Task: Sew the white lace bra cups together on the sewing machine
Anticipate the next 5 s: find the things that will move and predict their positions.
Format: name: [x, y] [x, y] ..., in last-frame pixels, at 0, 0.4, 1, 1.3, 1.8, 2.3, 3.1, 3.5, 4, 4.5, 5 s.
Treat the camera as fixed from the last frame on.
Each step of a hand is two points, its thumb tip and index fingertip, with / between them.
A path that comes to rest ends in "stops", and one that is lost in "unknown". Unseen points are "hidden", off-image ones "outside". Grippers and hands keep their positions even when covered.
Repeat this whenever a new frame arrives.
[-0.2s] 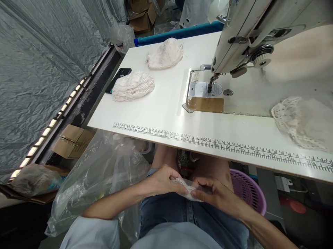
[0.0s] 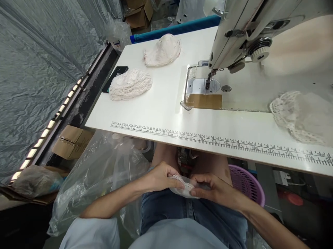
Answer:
white lace bra cup: [183, 186] [185, 185] [185, 186] [187, 186] [185, 185] [182, 184] [185, 188] [185, 191] [193, 199] [188, 193] [189, 189]
left hand: [187, 187]/[183, 187] [186, 182]/[181, 182] [187, 179]/[181, 180] [189, 179]/[181, 180] [191, 180]/[181, 182] [187, 173]/[179, 182] [190, 187]/[186, 186] [189, 188]/[181, 184] [196, 194]/[187, 188] [199, 189]/[193, 184] [194, 179]/[189, 177]
right hand: [190, 191]/[194, 196] [199, 195]/[196, 196] [203, 199]/[197, 195] [203, 197]/[202, 199] [192, 192]/[193, 192] [189, 183]/[193, 190] [191, 187]/[196, 194] [205, 208]/[202, 204] [202, 182]/[194, 171] [200, 187]/[195, 183] [212, 184]/[201, 187]

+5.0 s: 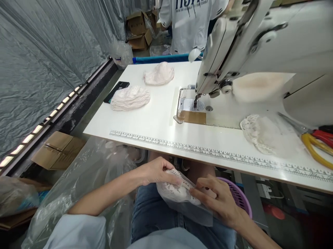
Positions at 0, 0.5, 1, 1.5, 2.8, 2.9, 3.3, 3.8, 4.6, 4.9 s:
white lace bra cup: [180, 193] [175, 162] [185, 120] [191, 117] [189, 98] [188, 97] [188, 98] [187, 93] [183, 127] [186, 130]
left hand: [184, 182]/[180, 182] [180, 148]/[180, 150] [189, 103]/[193, 106] [191, 113]/[192, 115] [190, 107]/[198, 108] [192, 109]/[197, 113] [192, 111]/[192, 116] unknown
right hand: [199, 188]/[190, 191] [201, 177]/[187, 174] [202, 115]/[194, 121] [203, 113]/[194, 120] [208, 109]/[197, 111] [206, 109]/[198, 113] [206, 110]/[198, 113] [206, 110]/[199, 111] [195, 118]/[197, 114] [196, 123]/[198, 128]

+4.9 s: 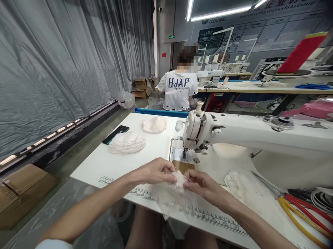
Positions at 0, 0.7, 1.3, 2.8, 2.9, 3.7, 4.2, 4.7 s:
white lace bra cup: [176, 188] outside outside outside outside outside stops
left hand: [180, 182]/[175, 180] outside outside outside outside outside outside outside
right hand: [184, 181]/[187, 186] outside outside outside outside outside outside outside

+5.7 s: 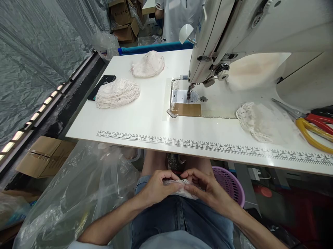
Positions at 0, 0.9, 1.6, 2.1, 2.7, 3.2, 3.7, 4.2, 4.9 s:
white lace bra cup: [183, 188] [181, 193] [182, 190] [181, 184] [170, 120] [177, 112] [177, 110] [182, 105] [182, 100]
left hand: [184, 185]/[184, 188] [181, 183]/[178, 183] [183, 180]/[183, 183] [182, 181]/[180, 180] [180, 104]/[176, 105] [187, 99]/[185, 103] [184, 94]/[183, 97] [183, 103]/[186, 100] [183, 96]/[185, 98]
right hand: [185, 185]/[182, 178] [192, 201]/[192, 201] [182, 186]/[188, 189] [180, 179]/[190, 185] [199, 108]/[200, 115] [203, 102]/[191, 105] [202, 105]/[189, 105] [201, 104]/[191, 103] [199, 105]/[191, 104]

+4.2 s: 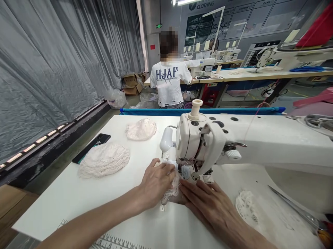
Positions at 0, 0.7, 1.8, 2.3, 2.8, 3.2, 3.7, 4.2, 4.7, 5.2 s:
white lace bra cup: [170, 187] [170, 179] [168, 167] [150, 199] [128, 222] outside outside outside [151, 203] [159, 189]
left hand: [172, 181]/[175, 177] [171, 173]/[173, 176] unknown
right hand: [190, 196]/[179, 188] [188, 196]/[180, 187] [185, 197]/[178, 187] [177, 211]/[171, 205] outside/[127, 248] outside outside outside [192, 195]/[178, 188] [188, 196]/[175, 191]

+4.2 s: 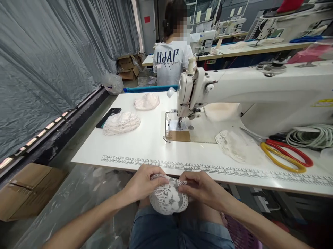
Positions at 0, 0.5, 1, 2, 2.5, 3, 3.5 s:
white lace bra cup: [169, 196] [163, 141] [167, 134] [158, 134] [160, 129] [161, 128] [165, 124]
left hand: [169, 179]/[168, 183] [173, 129]/[172, 130] [175, 124]/[176, 128] [176, 136]/[177, 140] [176, 133]/[179, 131] [176, 132]/[180, 129] [177, 127]/[180, 127]
right hand: [178, 188]/[182, 190] [190, 131]/[180, 131] [187, 133]/[178, 134] [186, 131]/[176, 122] [190, 134]/[181, 134] [190, 134]/[182, 136] [192, 134]/[182, 132]

